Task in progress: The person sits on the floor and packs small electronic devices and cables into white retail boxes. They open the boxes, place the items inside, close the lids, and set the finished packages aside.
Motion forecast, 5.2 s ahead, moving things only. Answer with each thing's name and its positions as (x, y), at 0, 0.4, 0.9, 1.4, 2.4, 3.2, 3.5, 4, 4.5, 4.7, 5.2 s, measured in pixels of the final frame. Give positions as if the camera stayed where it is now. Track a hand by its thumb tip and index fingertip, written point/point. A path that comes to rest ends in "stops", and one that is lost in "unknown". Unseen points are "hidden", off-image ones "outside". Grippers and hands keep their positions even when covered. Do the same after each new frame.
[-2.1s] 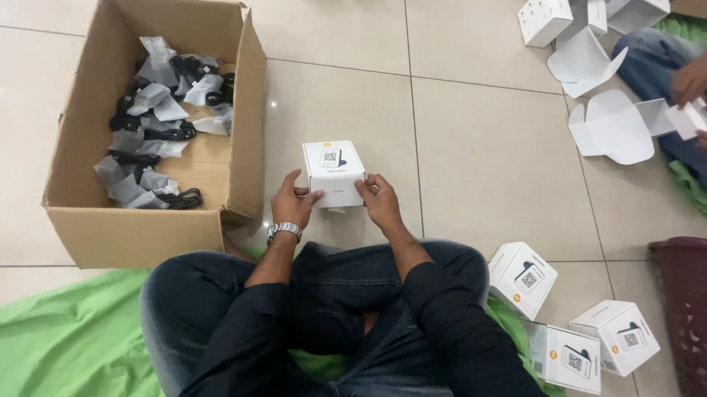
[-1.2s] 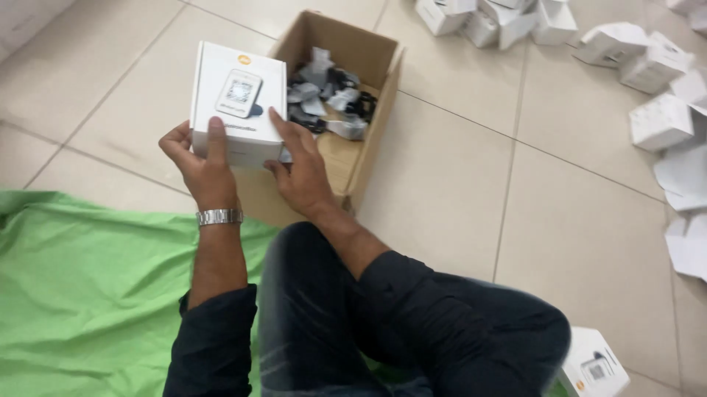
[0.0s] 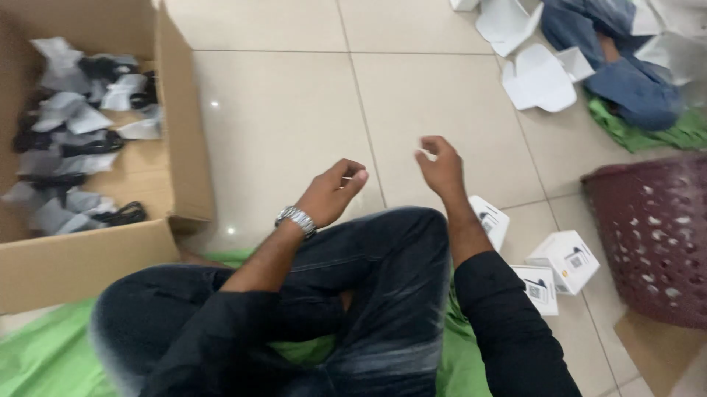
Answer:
white retail box: (488, 223) (452, 198) (266, 151) (251, 164) (268, 189) (272, 179) (269, 184) (275, 186) (269, 183) (271, 183) (278, 193)
white cardboard insert: hidden hidden hidden hidden hidden hidden hidden (280, 183) (268, 180) (268, 180) (271, 164)
left hand: (365, 174)/(360, 171) (414, 179)/(400, 190) (248, 146)/(236, 152) (246, 169)/(220, 163) (248, 173)/(215, 156) (238, 175)/(228, 154) (242, 180)/(233, 154) (249, 195)/(235, 160) stops
right hand: (415, 152)/(423, 140) (435, 196)/(481, 189) (288, 157)/(295, 144) (302, 162)/(295, 176) (302, 189)/(304, 182) (275, 167)/(268, 158) (267, 169)/(259, 161) (248, 131)/(259, 106) (285, 201)/(272, 165) (289, 201)/(270, 165) (293, 187)/(286, 143)

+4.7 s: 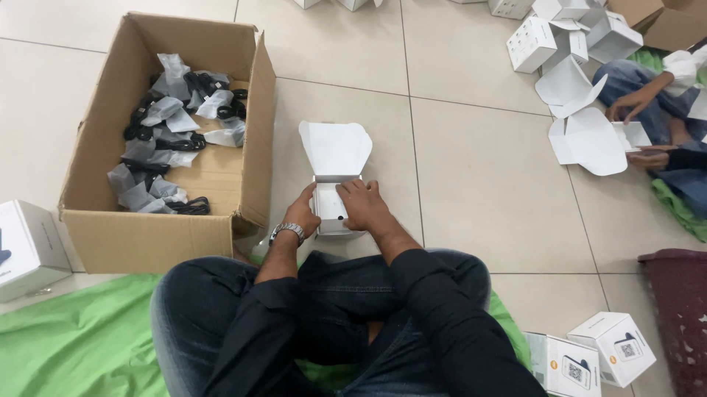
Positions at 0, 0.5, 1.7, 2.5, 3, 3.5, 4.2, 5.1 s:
white cardboard insert: (333, 202) (344, 188) (391, 203) stops
coiled black cable: hidden hidden hidden (134, 99) (223, 75) (363, 188) hidden hidden
plastic-wrapped power adapter: (224, 136) (224, 136) (224, 136) (228, 150) (309, 116) (383, 202) (333, 204) (334, 200)
left hand: (314, 218)/(314, 182) (317, 215)/(313, 179) (210, 158)/(206, 152) (187, 158)/(177, 145) (276, 144)/(271, 130) (332, 197)/(337, 196) (323, 212)/(322, 192) (323, 215)/(320, 203)
right hand: (348, 225)/(339, 189) (360, 212)/(361, 172) (257, 170)/(249, 157) (232, 152)/(233, 154) (309, 127)/(310, 116) (384, 207)/(390, 194) (331, 216)/(334, 199) (345, 213)/(343, 194)

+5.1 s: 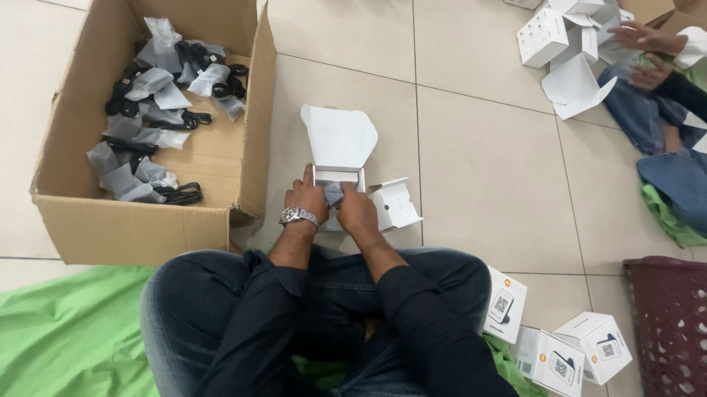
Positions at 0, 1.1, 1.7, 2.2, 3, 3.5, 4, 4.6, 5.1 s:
white cardboard insert: (395, 205) (395, 205) (395, 205) (392, 181) (344, 188) (338, 191) (339, 186) (339, 182) (342, 196)
left hand: (321, 208)/(318, 195) (316, 200)/(314, 195) (316, 201)/(322, 189) (321, 204)/(321, 183) (321, 205)/(325, 164) (313, 200)/(320, 169) (312, 195)/(323, 155) (324, 208)/(325, 144) (311, 107)/(308, 123)
right hand: (345, 208)/(343, 187) (340, 201)/(340, 183) (363, 194)/(377, 164) (391, 214)/(415, 182) (363, 215)/(349, 168) (356, 218)/(341, 176) (353, 210)/(346, 173) (350, 209)/(357, 180) (379, 131)/(371, 143)

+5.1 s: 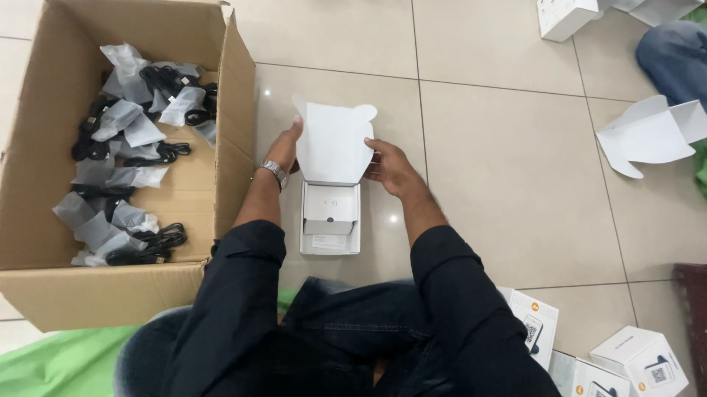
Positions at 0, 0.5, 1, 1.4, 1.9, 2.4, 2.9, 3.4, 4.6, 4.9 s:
white retail box: (330, 212) (339, 216) (340, 213) (339, 215) (340, 212) (350, 213) (352, 221) (341, 206) (330, 202) (331, 203)
left hand: (292, 114)/(295, 129) (305, 195)/(306, 151) (311, 218)/(312, 164) (314, 216)/(318, 177) (310, 211)/(313, 178) (300, 188)/(285, 186) (336, 218)/(314, 215) (330, 221)/(309, 213) (304, 193)/(298, 206) (307, 191)/(297, 193)
right hand: (369, 135)/(364, 145) (361, 202)/(364, 174) (361, 217)/(362, 180) (356, 221)/(360, 174) (351, 229)/(356, 182) (375, 211)/(381, 179) (393, 193)/(381, 199) (364, 206)/(367, 207) (356, 188)/(363, 204) (353, 196)/(363, 177)

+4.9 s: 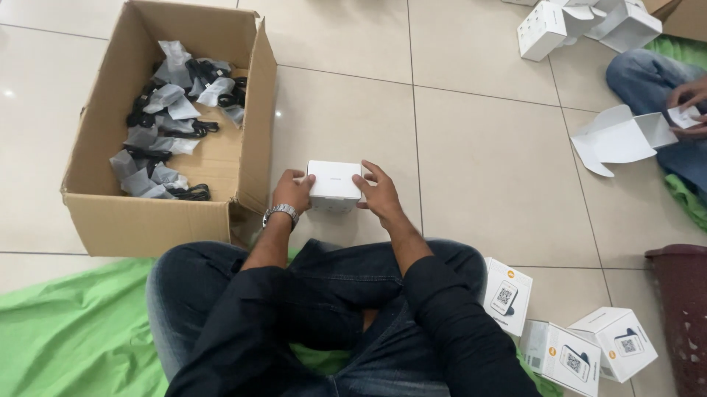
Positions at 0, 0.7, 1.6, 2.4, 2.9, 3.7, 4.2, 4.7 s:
white retail box: (335, 184) (169, 112) (5, 234) hidden hidden (25, 227) stops
white retail box: (506, 296) (506, 296) (506, 296) (500, 253) (366, 145) (331, 181) (340, 191) (334, 193)
left hand: (314, 176)/(305, 179) (139, 129)/(117, 121) (22, 255)/outside (489, 211)/(464, 218) (359, 149)/(329, 139) (307, 181)/(307, 177) (318, 194)/(315, 188) (314, 197)/(312, 194)
right hand: (353, 176)/(362, 163) (205, 138)/(226, 96) (34, 264)/(23, 235) (471, 267)/(530, 258) (369, 165)/(401, 141) (368, 161)/(366, 157) (357, 120)/(391, 88) (338, 201)/(334, 170)

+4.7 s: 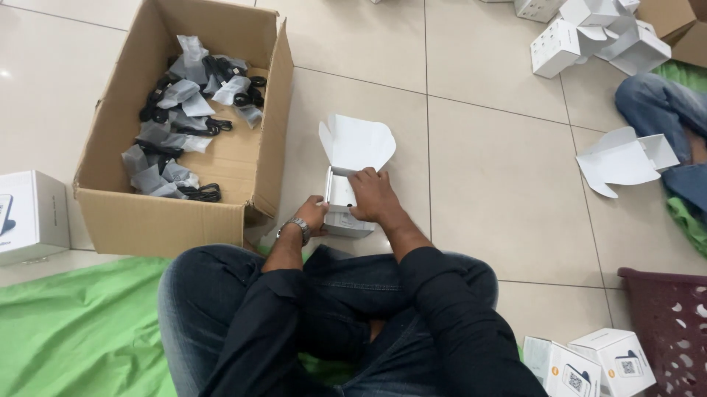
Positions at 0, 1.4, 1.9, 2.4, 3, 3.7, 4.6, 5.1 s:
white cardboard insert: (344, 192) (417, 221) stops
plastic-wrapped power adapter: (188, 143) (188, 143) (188, 143) (188, 143) (198, 145) (210, 133) (329, 188) (349, 201)
left hand: (327, 204)/(324, 199) (329, 198)/(332, 168) (329, 205)/(329, 167) (329, 208)/(328, 161) (196, 144)/(199, 136) (203, 139)/(204, 131) (325, 173)/(327, 167) (341, 189)/(333, 176)
right hand: (354, 211)/(352, 180) (365, 207)/(366, 187) (358, 215)/(359, 219) (363, 202)/(356, 202) (327, 170)/(323, 169) (237, 124)/(236, 120) (372, 199)/(365, 187) (354, 226)/(355, 188)

